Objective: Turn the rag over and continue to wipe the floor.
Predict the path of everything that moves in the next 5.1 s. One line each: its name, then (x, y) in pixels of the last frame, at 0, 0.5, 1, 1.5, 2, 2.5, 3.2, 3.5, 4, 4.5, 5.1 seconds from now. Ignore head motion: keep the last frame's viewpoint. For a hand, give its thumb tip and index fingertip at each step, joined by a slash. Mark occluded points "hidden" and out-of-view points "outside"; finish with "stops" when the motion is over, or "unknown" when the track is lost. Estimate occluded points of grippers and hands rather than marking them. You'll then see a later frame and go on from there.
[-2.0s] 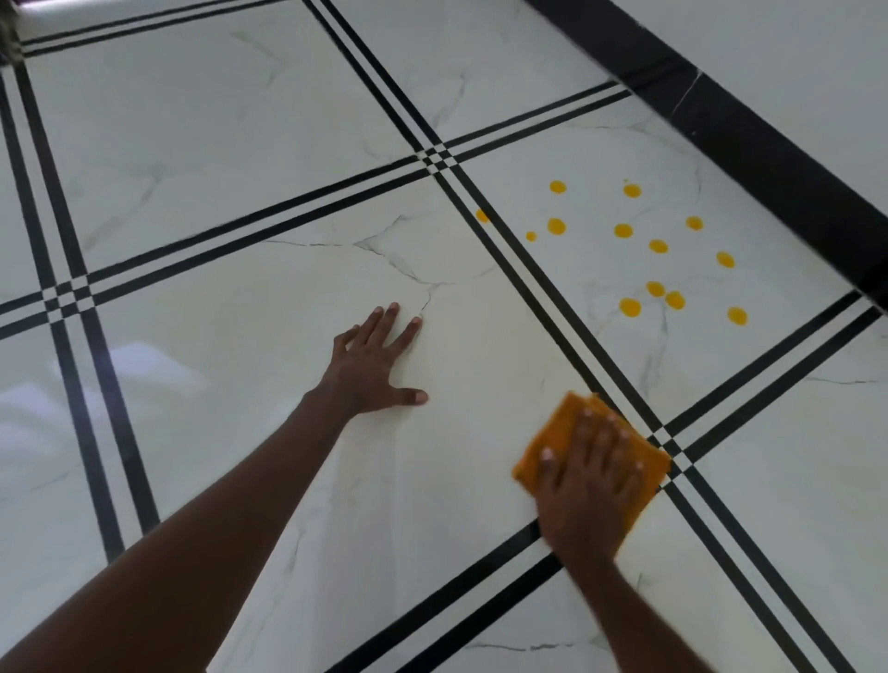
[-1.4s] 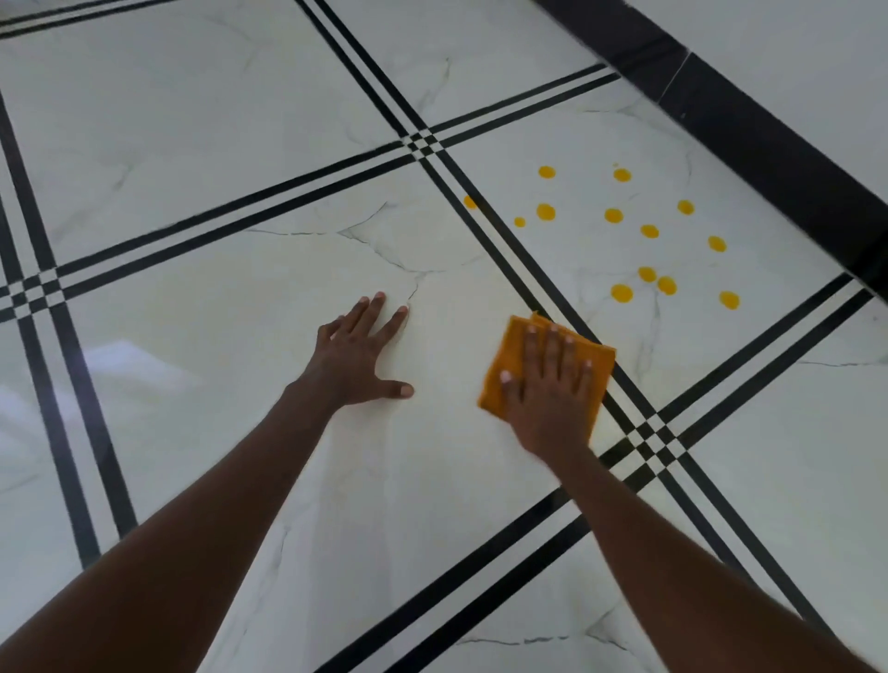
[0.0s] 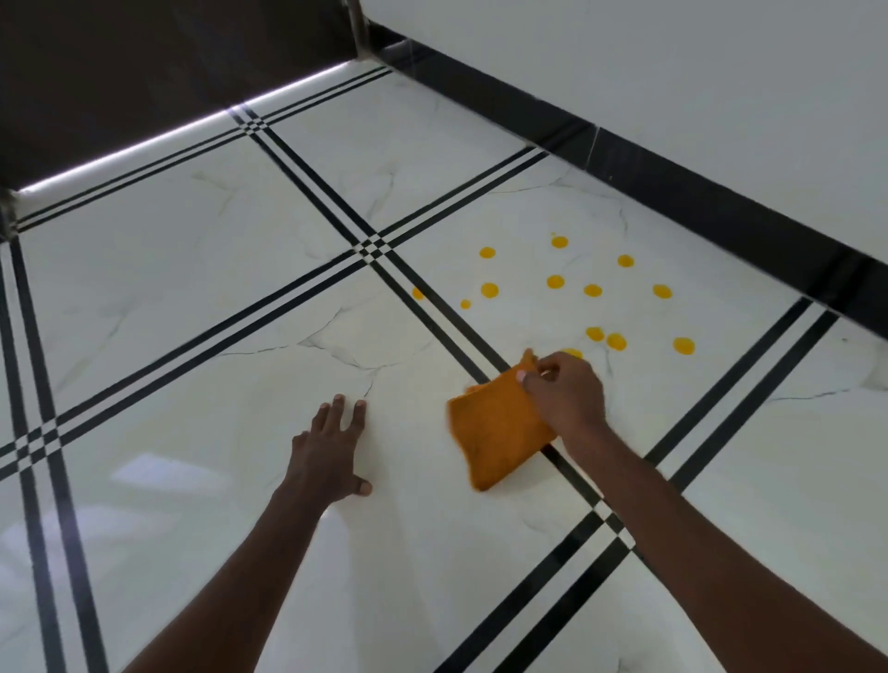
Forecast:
orange rag: (502, 423) (563, 380) (576, 405) (574, 370) (686, 369) (690, 342) (611, 261) (473, 269) (496, 259) (496, 291) (609, 342)
left hand: (370, 484)/(359, 395) (377, 486)/(364, 407) (384, 403)/(369, 351) (445, 406)/(430, 333) (509, 413)/(506, 329) (432, 373)/(402, 302) (398, 367)/(375, 284) (396, 363)/(375, 281) (393, 363)/(373, 282) (394, 365)/(376, 283) (417, 368)/(405, 316)
right hand: (521, 368)/(529, 367) (534, 379)/(545, 346) (537, 401)/(574, 372) (538, 364)/(574, 335) (654, 346)/(704, 347) (656, 324)/(696, 315) (577, 247)/(615, 245) (443, 268)/(465, 243) (459, 255)/(479, 240) (466, 292)/(476, 268) (570, 329)/(591, 316)

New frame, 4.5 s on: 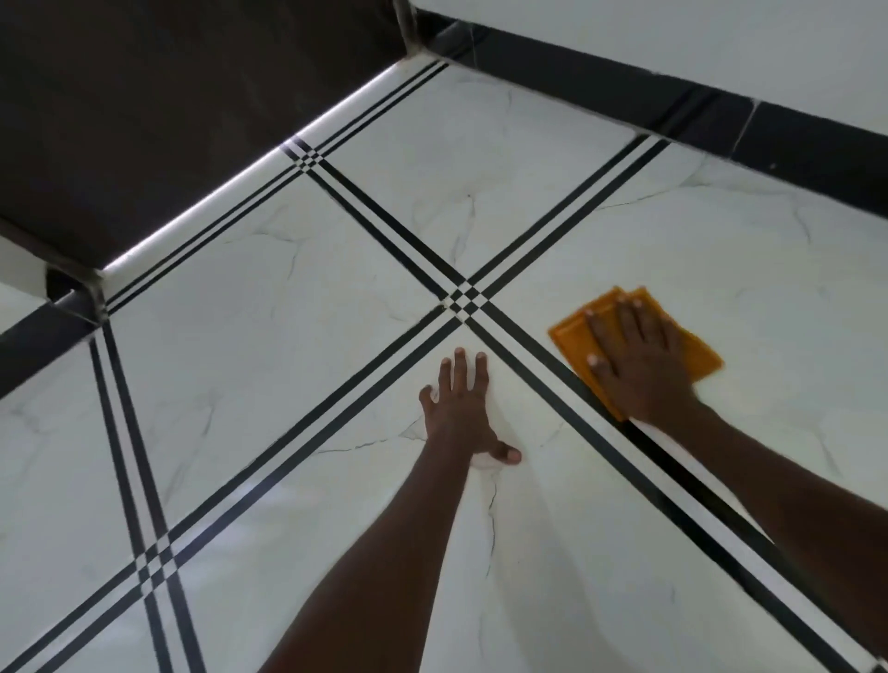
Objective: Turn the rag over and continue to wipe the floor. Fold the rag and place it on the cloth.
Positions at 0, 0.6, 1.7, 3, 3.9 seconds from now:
orange rag: (634, 352) (817, 418) (684, 463) hidden hidden
left hand: (514, 458)/(478, 354) (547, 467)/(521, 397) (585, 494)/(558, 425) unknown
right hand: (595, 358)/(600, 320) (756, 405)/(776, 373) (692, 487)/(676, 454) unknown

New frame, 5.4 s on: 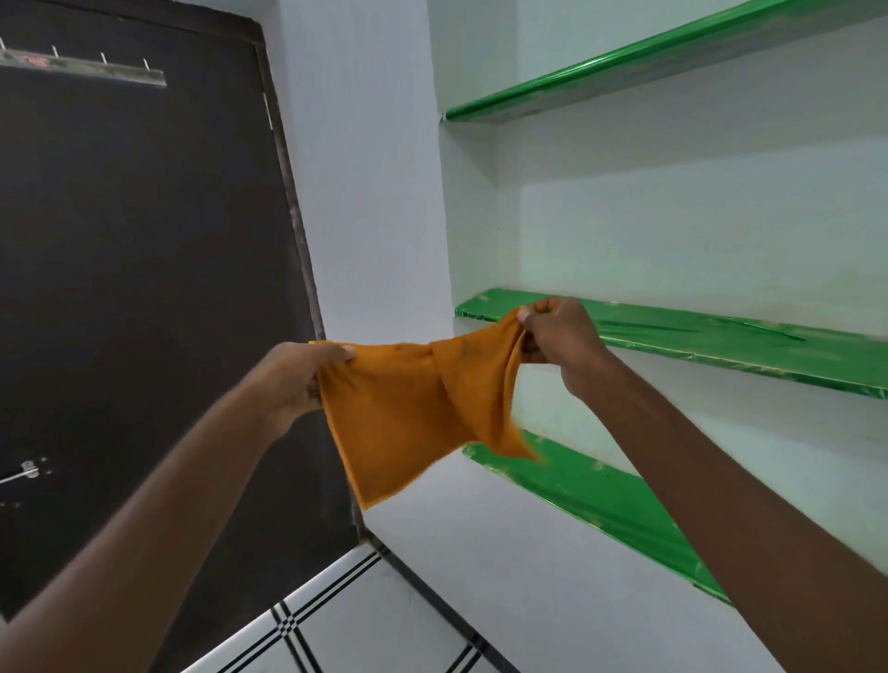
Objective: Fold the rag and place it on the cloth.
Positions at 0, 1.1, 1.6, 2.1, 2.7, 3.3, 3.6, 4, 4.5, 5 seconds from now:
orange rag: (423, 402) (435, 373) (435, 361) (428, 348) (470, 360) (494, 420) (470, 389) (477, 389) (656, 640) hidden
left hand: (357, 353)/(351, 358) (320, 301)/(321, 296) (310, 310)/(315, 305) (309, 285)/(301, 281) (323, 290)/(327, 309) (492, 327)/(475, 349) (474, 319)/(471, 317) (414, 299)/(428, 312) (583, 484)/(598, 504) unknown
right hand: (521, 313)/(520, 318) (539, 284)/(544, 282) (547, 271)/(553, 284) (552, 285)/(551, 288) (586, 269)/(590, 282) (510, 312)/(501, 345) (541, 283)/(509, 324) (555, 360)/(480, 384) (682, 646)/(694, 614) unknown

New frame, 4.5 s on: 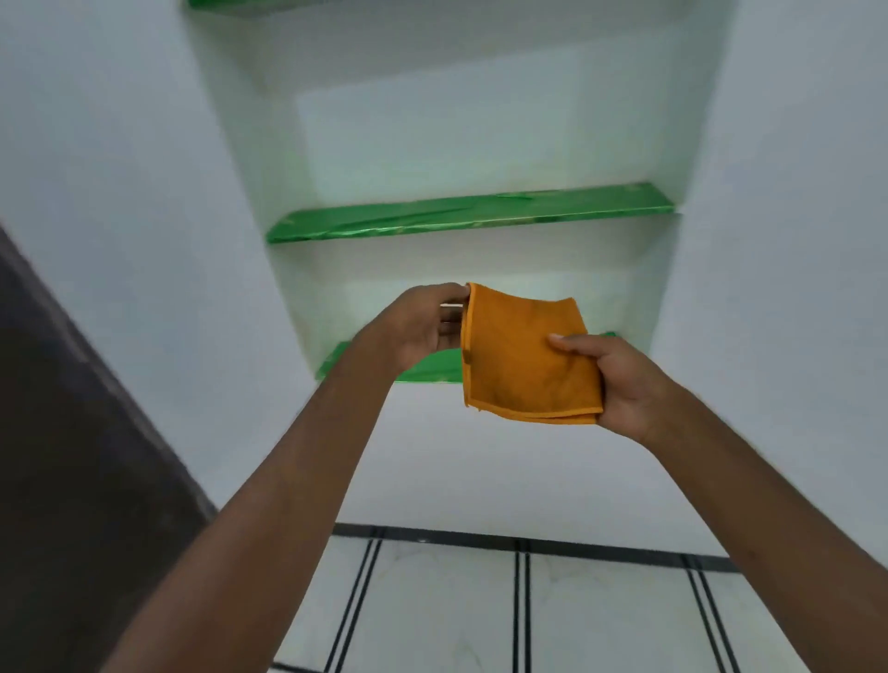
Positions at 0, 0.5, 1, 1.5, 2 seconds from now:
orange rag: (530, 357) outside hidden hidden hidden
left hand: (467, 294)/(478, 305) outside unknown
right hand: (546, 339)/(542, 339) outside unknown

